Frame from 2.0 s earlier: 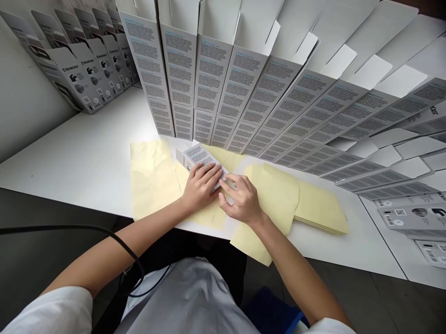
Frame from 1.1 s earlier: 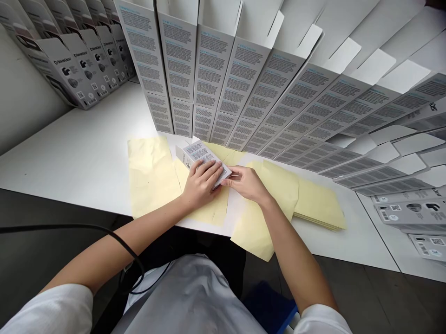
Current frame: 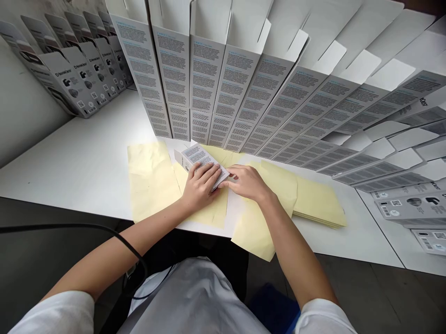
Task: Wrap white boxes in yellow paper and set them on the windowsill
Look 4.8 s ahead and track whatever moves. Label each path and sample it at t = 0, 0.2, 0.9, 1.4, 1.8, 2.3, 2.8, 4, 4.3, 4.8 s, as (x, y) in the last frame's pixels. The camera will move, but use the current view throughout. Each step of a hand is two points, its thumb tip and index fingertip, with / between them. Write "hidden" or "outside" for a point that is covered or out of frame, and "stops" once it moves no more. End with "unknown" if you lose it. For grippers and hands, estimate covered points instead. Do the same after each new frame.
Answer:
white printed carton: (202, 163) (202, 163) (203, 165) (236, 163) (361, 179) outside outside (442, 226) stops
left hand: (220, 185)/(223, 171) (220, 185)/(224, 171) (208, 167)/(191, 147) (243, 179)/(216, 147) (356, 215)/(353, 160) (412, 244)/(407, 213) (444, 255)/(427, 231) (248, 173)/(247, 171) (173, 150)/(175, 148) (100, 127)/(83, 123)
right hand: (222, 182)/(230, 182) (225, 178)/(228, 182) (219, 169)/(218, 177) (236, 194)/(252, 169) (327, 206)/(372, 197) (400, 229)/(444, 240) unknown

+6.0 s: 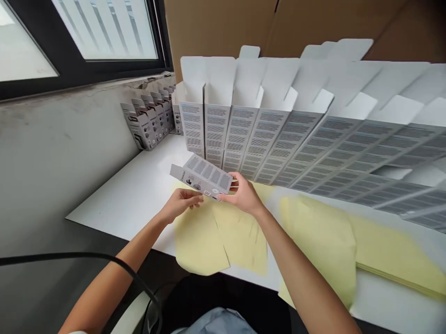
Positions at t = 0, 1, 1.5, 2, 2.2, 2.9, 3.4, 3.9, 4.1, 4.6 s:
white printed carton: (206, 177) (236, 193) stops
yellow paper sheet: (318, 252) (320, 264) (309, 262) (315, 257) (316, 258) (315, 254) (321, 262) (324, 254) (344, 262) (424, 266)
left hand: (204, 199)/(202, 201) (297, 228)/(284, 213) (301, 228)/(288, 220) (299, 222)/(292, 216) (296, 217)/(289, 214) (291, 212)/(290, 213) (292, 221)/(289, 209) (324, 219)/(334, 208) (339, 211)/(336, 203) (329, 211)/(323, 214)
right hand: (218, 197)/(225, 177) (319, 234)/(336, 229) (285, 243)/(285, 227) (332, 233)/(332, 223) (332, 235)/(332, 227) (334, 235)/(333, 228) (348, 223)/(343, 219) (345, 212)/(335, 211) (344, 210)/(335, 211) (356, 218)/(347, 221)

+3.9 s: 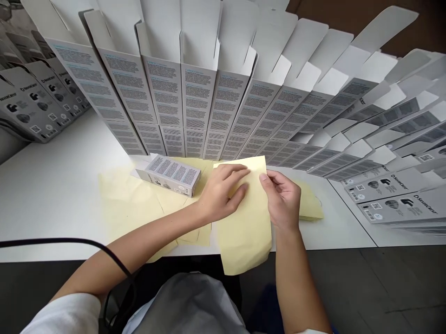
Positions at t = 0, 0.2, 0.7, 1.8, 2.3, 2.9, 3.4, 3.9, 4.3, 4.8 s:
white printed carton: (173, 175) (173, 175) (173, 175) (173, 175) (173, 175) (173, 175) (163, 173) (170, 173) stops
yellow paper sheet: (243, 216) (254, 219) (301, 207) (273, 201) (271, 201) (274, 201) (278, 203) stops
left hand: (245, 185)/(252, 174) (255, 176)/(255, 169) (248, 177)/(245, 181) (244, 181)/(236, 180) (236, 175)/(231, 178) (204, 167)/(204, 171) (189, 178)/(196, 177) (196, 189)/(194, 170) (193, 185)/(193, 170) (193, 185)/(193, 170)
right hand: (261, 176)/(257, 176) (258, 174)/(254, 176) (268, 180)/(261, 183) (256, 178)/(260, 181) (250, 172)/(256, 181) (241, 168)/(240, 165) (201, 172)/(206, 178) (207, 165)/(208, 171) (200, 172)/(202, 179) (197, 174)/(200, 180)

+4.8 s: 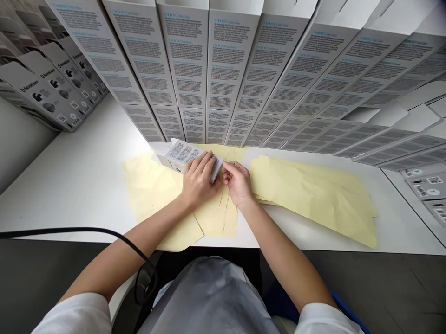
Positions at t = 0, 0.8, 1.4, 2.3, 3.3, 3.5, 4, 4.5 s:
right hand: (224, 163)/(226, 170) (222, 164)/(226, 173) (214, 166)/(223, 159) (216, 168)/(222, 162) (216, 166)/(219, 160) (223, 158)/(220, 162) (214, 167)/(218, 159) (213, 171)/(217, 158)

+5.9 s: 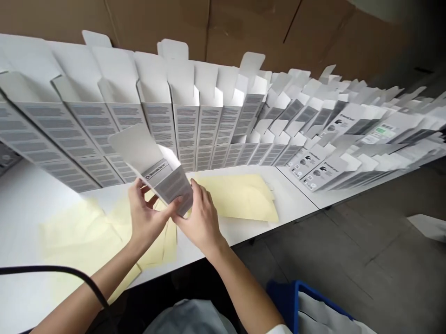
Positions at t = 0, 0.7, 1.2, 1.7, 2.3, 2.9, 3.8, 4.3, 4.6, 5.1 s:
white printed carton: (166, 179) (287, 157) (298, 157) (292, 159) stops
white printed carton: outside outside outside outside outside outside outside outside outside (136, 202)
left hand: (179, 200)/(150, 175) (284, 177)/(279, 164) (289, 172)/(287, 164) (279, 169)/(281, 167) (201, 183)/(203, 179) (23, 209)/(10, 209) outside outside (5, 231)/(17, 215) (106, 224)/(114, 215)
right hand: (170, 210)/(190, 178) (277, 173)/(292, 168) (287, 167)/(299, 167) (282, 168)/(292, 172) (207, 180)/(209, 181) (30, 203)/(31, 200) outside outside (31, 228)/(54, 193) (143, 218)/(155, 191)

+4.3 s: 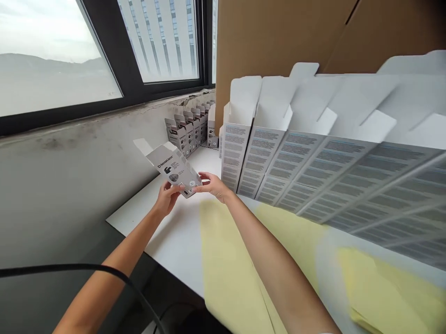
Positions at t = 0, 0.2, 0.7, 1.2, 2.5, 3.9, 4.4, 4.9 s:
white printed carton: (176, 170) (204, 193) (281, 240) (276, 236) (276, 236) (276, 236) (276, 236) (276, 230)
yellow paper sheet: (397, 302) (397, 302) (397, 302) outside outside outside outside outside
left hand: (184, 185)/(182, 177) (209, 212)/(209, 199) (272, 260)/(265, 245) outside/(386, 310) outside/(406, 276) outside/(415, 324) (387, 298)/(392, 301) (338, 282)/(359, 286)
right hand: (192, 193)/(195, 175) (221, 220)/(228, 193) (292, 271)/(307, 242) outside outside outside (414, 285)/(405, 282) (370, 290)/(371, 298)

